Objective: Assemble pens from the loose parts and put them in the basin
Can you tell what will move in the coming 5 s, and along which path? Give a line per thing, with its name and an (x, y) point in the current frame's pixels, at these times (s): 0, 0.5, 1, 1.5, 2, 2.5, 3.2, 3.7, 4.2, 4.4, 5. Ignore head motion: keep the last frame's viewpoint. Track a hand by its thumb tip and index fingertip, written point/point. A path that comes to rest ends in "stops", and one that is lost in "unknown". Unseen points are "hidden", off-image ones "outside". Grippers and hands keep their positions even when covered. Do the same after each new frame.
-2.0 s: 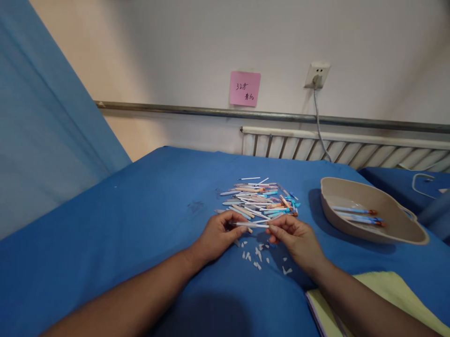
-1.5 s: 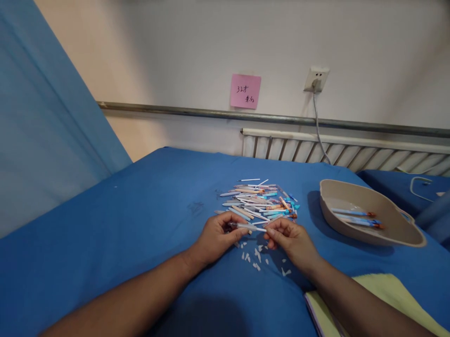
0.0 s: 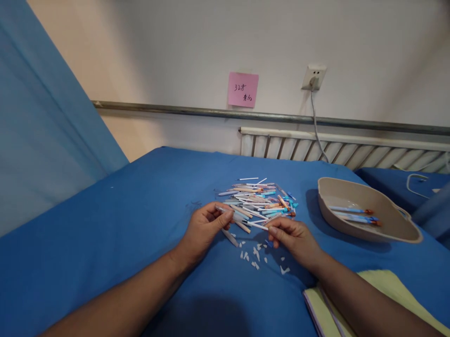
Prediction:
white pen refill: (260, 227) (259, 226) (256, 227) (251, 230) (256, 229) (261, 227) (260, 226) (258, 230) (265, 234) (266, 232) (249, 208)
frosted pen grip section: (228, 213) (229, 214) (233, 218) (242, 228) (239, 224) (230, 215) (230, 215) (243, 229) (252, 235) (253, 235) (243, 218)
left hand: (234, 214)/(232, 214) (236, 217)/(234, 216) (241, 222)/(238, 221) (251, 233)/(248, 231) (245, 227)/(242, 227) (237, 216)/(235, 218) (237, 217)/(235, 217) (253, 235)/(248, 230) (259, 240)/(253, 241) (258, 236)/(254, 243) (244, 218)/(246, 225)
right hand: (268, 228)/(266, 233) (267, 228)/(265, 233) (269, 230)/(266, 236) (265, 234)/(263, 241) (269, 232)/(268, 240) (271, 228)/(270, 236) (269, 228)/(268, 235) (268, 230)/(262, 229) (289, 225)/(263, 213) (300, 218)/(267, 207) (292, 200)/(290, 201)

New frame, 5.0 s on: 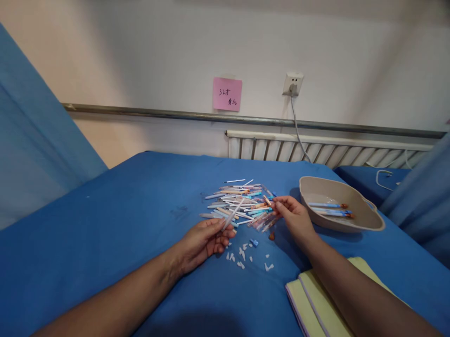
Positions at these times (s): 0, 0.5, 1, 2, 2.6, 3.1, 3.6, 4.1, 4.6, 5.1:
white pen refill: (234, 212) (234, 211) (234, 211) (245, 220) (245, 223) (241, 226) (241, 231) stops
frosted pen grip section: (228, 222) (227, 220) (227, 221) (235, 227) (236, 229) (231, 231) (229, 233) stops
clear pinkish pen barrel: (270, 224) (270, 224) (266, 227) (272, 206) (271, 210) (267, 218) (262, 225) (257, 229) stops
left hand: (229, 222)/(232, 229) (229, 221)/(231, 227) (229, 221)/(231, 227) (234, 230)/(233, 237) (237, 233)/(234, 235) stops
right hand: (275, 202)/(274, 202) (274, 221)/(271, 221) (274, 230)/(269, 228) (274, 205)/(273, 202) (271, 209)/(273, 207) (264, 219)/(267, 217) (258, 228)/(261, 226) (254, 232)/(253, 230) stops

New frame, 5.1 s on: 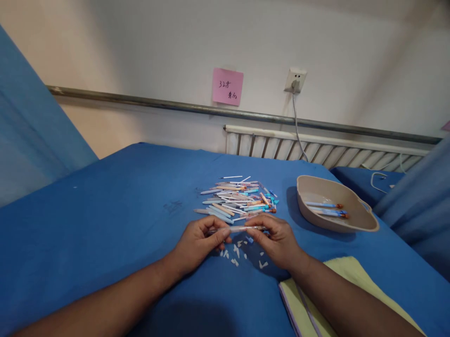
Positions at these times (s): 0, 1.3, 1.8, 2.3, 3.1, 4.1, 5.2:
white pen refill: (233, 228) (233, 233) (233, 232) (232, 232) (235, 220) (230, 211) (242, 225)
clear pinkish pen barrel: (250, 228) (250, 232) (249, 231) (251, 231) (261, 219) (258, 226) hidden
left hand: (231, 232)/(229, 235) (230, 238)/(231, 236) (230, 229)/(228, 236) (231, 236)/(227, 233) (223, 221)/(222, 223) (223, 222)/(226, 219) (228, 226)/(231, 230)
right hand: (250, 231)/(245, 228) (245, 233)/(245, 234) (250, 233)/(244, 231) (247, 234)/(244, 233) (257, 220)/(254, 219) (259, 226)/(257, 228) (259, 214)/(258, 220)

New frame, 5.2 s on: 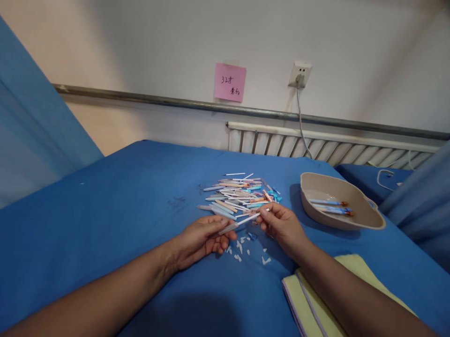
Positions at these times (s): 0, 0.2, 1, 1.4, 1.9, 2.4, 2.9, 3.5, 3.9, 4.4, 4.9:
white pen refill: (244, 221) (246, 219) (254, 215) (259, 212) (258, 213) (258, 213) (256, 215) (252, 218) (253, 218) (255, 215) (257, 211)
frosted pen grip section: (229, 228) (230, 226) (231, 226) (229, 224) (228, 223) (225, 222) (224, 219) (221, 215) (220, 215) (220, 214) (228, 223)
left hand: (231, 222)/(234, 226) (233, 224)/(233, 226) (233, 223)/(231, 229) (230, 219)/(231, 227) (228, 219)/(232, 222) (228, 223)/(231, 218) (226, 217)/(223, 216) (225, 216)/(220, 216) (226, 216)/(221, 218) (228, 215)/(221, 216) (236, 228)/(238, 223)
right hand: (261, 210)/(260, 216) (263, 210)/(261, 215) (269, 206)/(265, 210) (275, 201)/(272, 209) (273, 202)/(270, 211) (273, 202)/(270, 210) (271, 205)/(269, 210) (267, 210)/(267, 213) (268, 210)/(267, 214) (270, 208)/(268, 211) (273, 204)/(271, 208)

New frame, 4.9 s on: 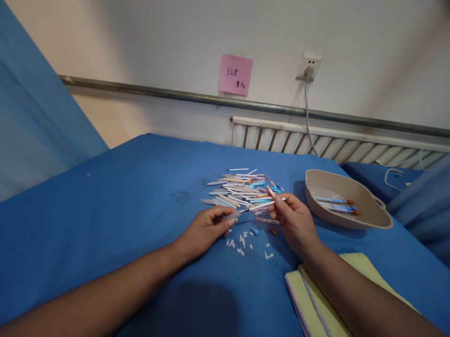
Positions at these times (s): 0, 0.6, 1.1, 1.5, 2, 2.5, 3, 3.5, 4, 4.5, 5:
white pen refill: (261, 206) (248, 214) (242, 221) (238, 226) (239, 226) (243, 223) (244, 209) (239, 203) (236, 200) (236, 201) (237, 205)
left hand: (239, 222)/(241, 217) (232, 220)/(228, 213) (230, 219)/(228, 213) (235, 223)/(232, 222) (240, 224)/(238, 223) (238, 220)/(234, 221) (233, 215)/(232, 216) (227, 211)/(230, 210) (227, 210)/(229, 207) (228, 211)/(229, 209) (231, 216)/(229, 209)
right hand: (277, 199)/(275, 203) (261, 211)/(261, 216) (253, 223)/(252, 230) (248, 231)/(245, 241) (245, 230)/(247, 237) (255, 218)/(251, 224) (281, 198)/(265, 206) (281, 192)/(272, 199) (270, 215)/(269, 215) (274, 222)/(268, 220) (275, 224)/(267, 220)

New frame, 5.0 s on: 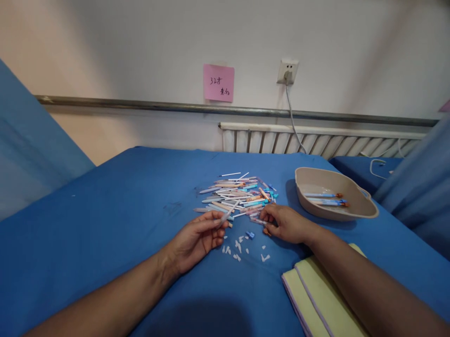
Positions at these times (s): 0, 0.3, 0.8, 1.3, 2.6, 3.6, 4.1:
left hand: (224, 223)/(223, 217) (222, 221)/(222, 219) (225, 219)/(225, 220) (226, 220)/(225, 221) (227, 224)/(227, 226) (227, 225)/(230, 221) (226, 220)/(229, 228)
right hand: (270, 227)/(262, 223) (270, 225)/(264, 225) (267, 211)/(264, 209) stops

